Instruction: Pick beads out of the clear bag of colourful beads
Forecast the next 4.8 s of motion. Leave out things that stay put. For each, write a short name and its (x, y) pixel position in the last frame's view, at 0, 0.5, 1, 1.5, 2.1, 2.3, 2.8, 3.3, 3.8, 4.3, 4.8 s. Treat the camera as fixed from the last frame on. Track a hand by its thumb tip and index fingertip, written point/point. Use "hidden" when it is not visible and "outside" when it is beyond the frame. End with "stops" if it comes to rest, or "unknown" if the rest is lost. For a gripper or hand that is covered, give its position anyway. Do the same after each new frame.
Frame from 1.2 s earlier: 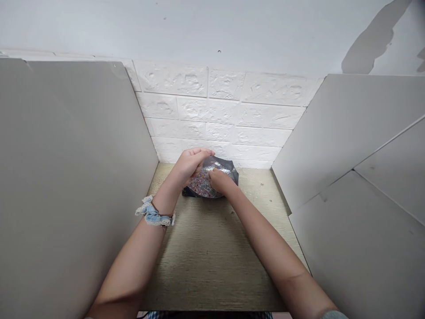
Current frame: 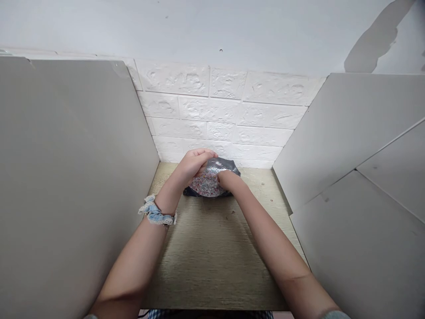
right hand: (221, 183)/(218, 184) (212, 185)/(209, 187) (210, 184)/(208, 186) (210, 170)/(213, 174) (218, 154)/(216, 155) stops

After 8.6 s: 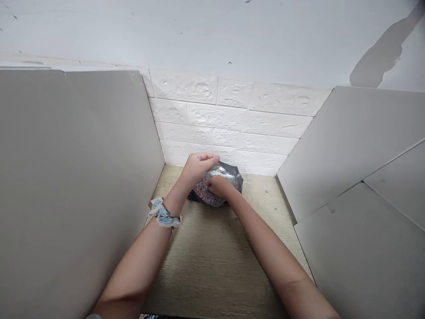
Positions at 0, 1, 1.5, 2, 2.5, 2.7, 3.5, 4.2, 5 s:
left hand: (223, 159)/(221, 161) (224, 164)/(224, 170) (225, 167)/(222, 174) (223, 170)/(219, 176) (221, 172)/(216, 179) (220, 171)/(216, 179) (220, 171)/(215, 179) (220, 172)/(215, 179) (223, 165)/(212, 174)
right hand: (211, 186)/(211, 190) (227, 164)/(224, 163) (226, 168)/(224, 166) (224, 171)/(223, 168) (222, 172)/(221, 170) (222, 173)/(221, 170) (222, 172)/(221, 170) (222, 173)/(220, 171) (222, 168)/(219, 169)

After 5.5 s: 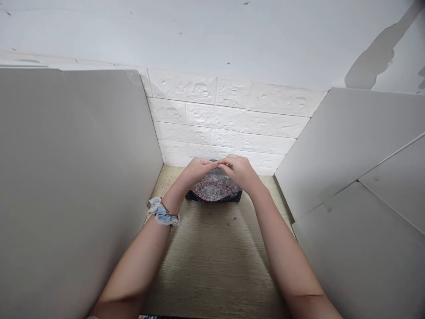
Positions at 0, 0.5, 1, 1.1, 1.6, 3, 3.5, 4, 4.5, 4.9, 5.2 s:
small reddish bead: (218, 165) (219, 166) (219, 165) (219, 165) (218, 167) (231, 159) hidden hidden hidden hidden hidden
left hand: (221, 164)/(209, 173) (222, 164)/(210, 174) (220, 164)/(210, 173) (220, 164)/(210, 173) (221, 166)/(209, 175) (219, 156)/(229, 172) (223, 159)/(226, 170) (221, 160)/(221, 168) (220, 163)/(216, 170) stops
right hand: (221, 165)/(217, 168) (221, 166)/(217, 169) (221, 166)/(217, 169) (222, 166)/(217, 169) (220, 168)/(215, 169) (233, 156)/(232, 159) (229, 163)/(227, 167) (226, 165)/(223, 167) (218, 182)/(216, 186) (214, 189)/(213, 193) (214, 188)/(212, 190)

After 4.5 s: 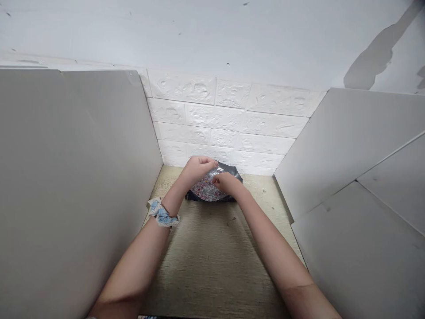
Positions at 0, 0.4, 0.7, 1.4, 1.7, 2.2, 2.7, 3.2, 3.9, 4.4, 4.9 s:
right hand: (218, 182)/(215, 186) (213, 189)/(213, 193) (213, 188)/(212, 190) (219, 165)/(219, 171) (226, 163)/(224, 162) (225, 164)/(222, 163) stops

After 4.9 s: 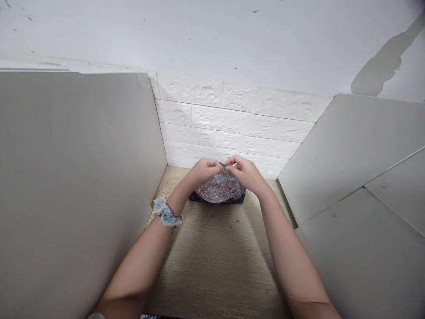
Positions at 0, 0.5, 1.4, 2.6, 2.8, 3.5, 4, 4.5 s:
small dark bead: (225, 167) (226, 167) (224, 168) (238, 165) (236, 167) hidden hidden hidden
left hand: (222, 169)/(220, 175) (222, 169)/(221, 174) (226, 167)/(225, 175) (220, 152)/(235, 170) (226, 158)/(234, 170) (224, 162)/(223, 165) (224, 164)/(219, 169) (222, 164)/(220, 170)
right hand: (229, 168)/(226, 167) (229, 168)/(225, 167) (226, 170)/(225, 169) (237, 157)/(235, 160) (234, 161)/(231, 164) (229, 180)/(228, 184) (223, 189)/(224, 193) (223, 173)/(224, 177)

